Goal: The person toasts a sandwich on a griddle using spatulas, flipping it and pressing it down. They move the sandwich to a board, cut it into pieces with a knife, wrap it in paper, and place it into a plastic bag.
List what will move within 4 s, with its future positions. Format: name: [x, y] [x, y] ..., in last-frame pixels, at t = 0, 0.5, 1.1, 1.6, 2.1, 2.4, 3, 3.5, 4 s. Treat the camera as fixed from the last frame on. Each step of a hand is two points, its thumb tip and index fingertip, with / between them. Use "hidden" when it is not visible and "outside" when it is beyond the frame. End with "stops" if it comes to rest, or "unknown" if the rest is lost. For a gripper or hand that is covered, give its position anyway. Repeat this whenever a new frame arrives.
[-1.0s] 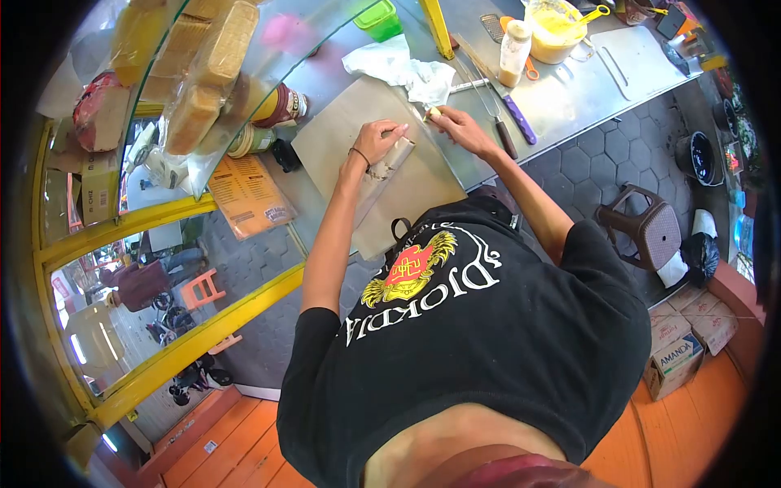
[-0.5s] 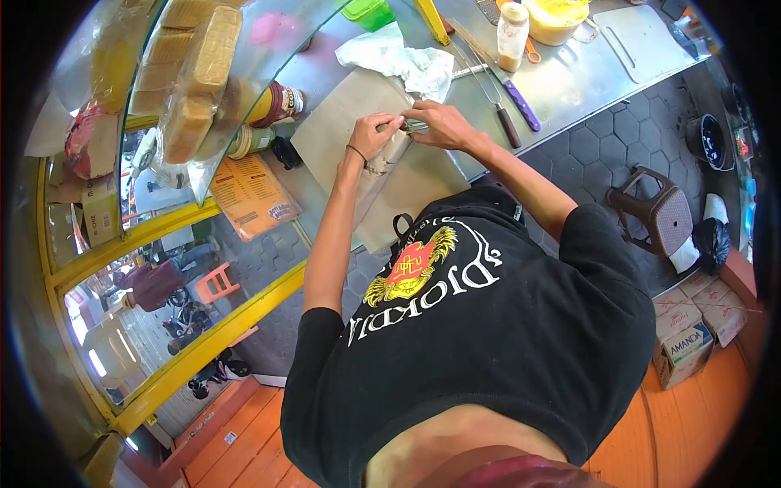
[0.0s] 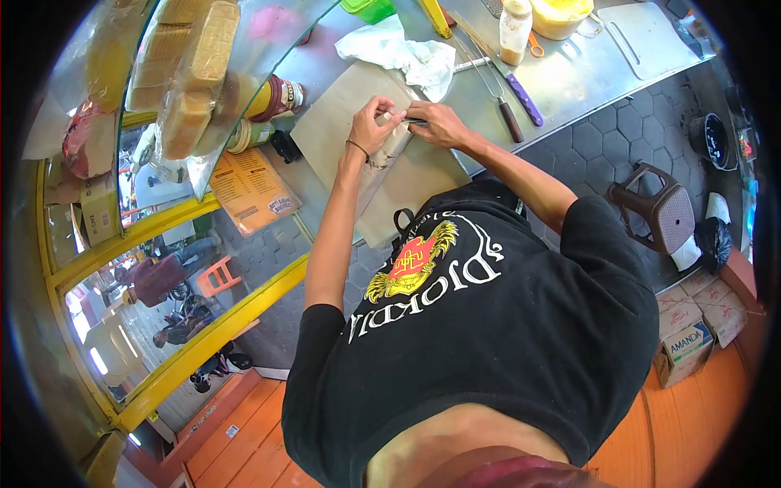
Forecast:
sandwich wrapped in brown paper: [381, 163] [361, 178] [381, 181] stops
small green and metal stapler: [415, 121] [439, 95] [439, 95] [439, 95] [416, 123] [401, 126] [449, 113] stops
left hand: [402, 107]/[393, 106] [376, 206]/[385, 201] [365, 125]/[371, 126] [386, 125]/[386, 123] [389, 122]/[392, 124] [389, 121]/[382, 127] [328, 135]/[331, 126] outside outside
right hand: [412, 127]/[403, 113] [377, 131]/[370, 122] [373, 134]/[377, 129] [411, 120]/[406, 113] [414, 128]/[403, 109] [400, 132]/[389, 117] [427, 106]/[402, 83] unknown

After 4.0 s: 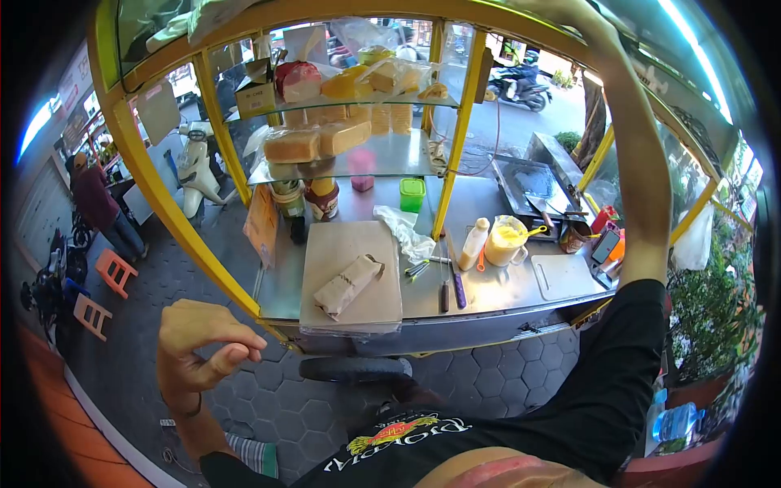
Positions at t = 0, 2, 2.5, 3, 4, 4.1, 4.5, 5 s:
sandwich wrapped in brown paper: [348, 285] [348, 285] [348, 285] [348, 285] [348, 285] [348, 285] [347, 285] [473, 265]
white plastic bag: hidden hidden [648, 39] [532, 232] [350, 325] [337, 323] [302, 316] [406, 273]

